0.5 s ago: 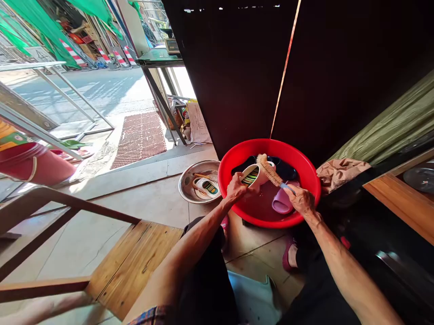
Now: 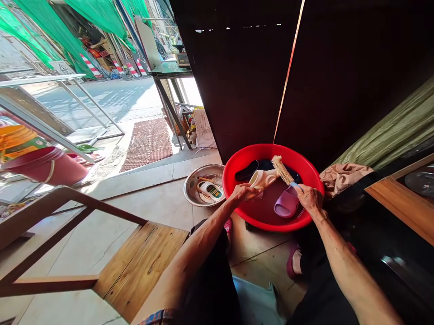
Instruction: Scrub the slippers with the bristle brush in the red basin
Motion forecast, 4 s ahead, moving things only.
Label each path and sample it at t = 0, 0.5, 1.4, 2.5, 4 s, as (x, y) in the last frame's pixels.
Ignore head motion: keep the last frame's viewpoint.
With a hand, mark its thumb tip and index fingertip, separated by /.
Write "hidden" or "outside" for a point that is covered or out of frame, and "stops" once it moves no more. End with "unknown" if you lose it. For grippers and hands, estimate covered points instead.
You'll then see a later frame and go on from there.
bristle brush with blue handle: (286, 175) (290, 174) (271, 202) (284, 202) (282, 193)
white slipper with green striped insole: (262, 180) (259, 179) (260, 181) hidden (260, 170)
left hand: (253, 191)/(254, 189) (248, 194)/(252, 187) (262, 200)/(248, 176) unknown
right hand: (294, 187)/(294, 189) (300, 183)/(300, 184) (284, 207)/(284, 212) (296, 208)/(297, 213) (297, 203)/(296, 200)

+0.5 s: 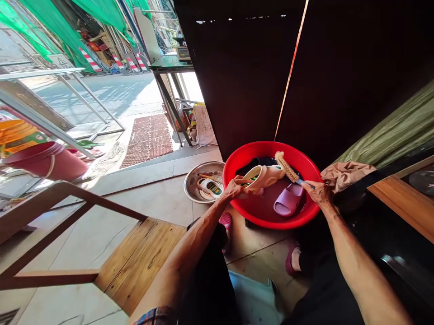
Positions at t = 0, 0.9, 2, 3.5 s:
bristle brush with blue handle: (290, 172) (271, 200) (284, 200) (282, 192)
left hand: (247, 192)/(252, 185) (261, 199)/(248, 174) unknown
right hand: (300, 181)/(300, 182) (284, 205)/(283, 210) (296, 206)/(296, 211) (297, 201)/(295, 198)

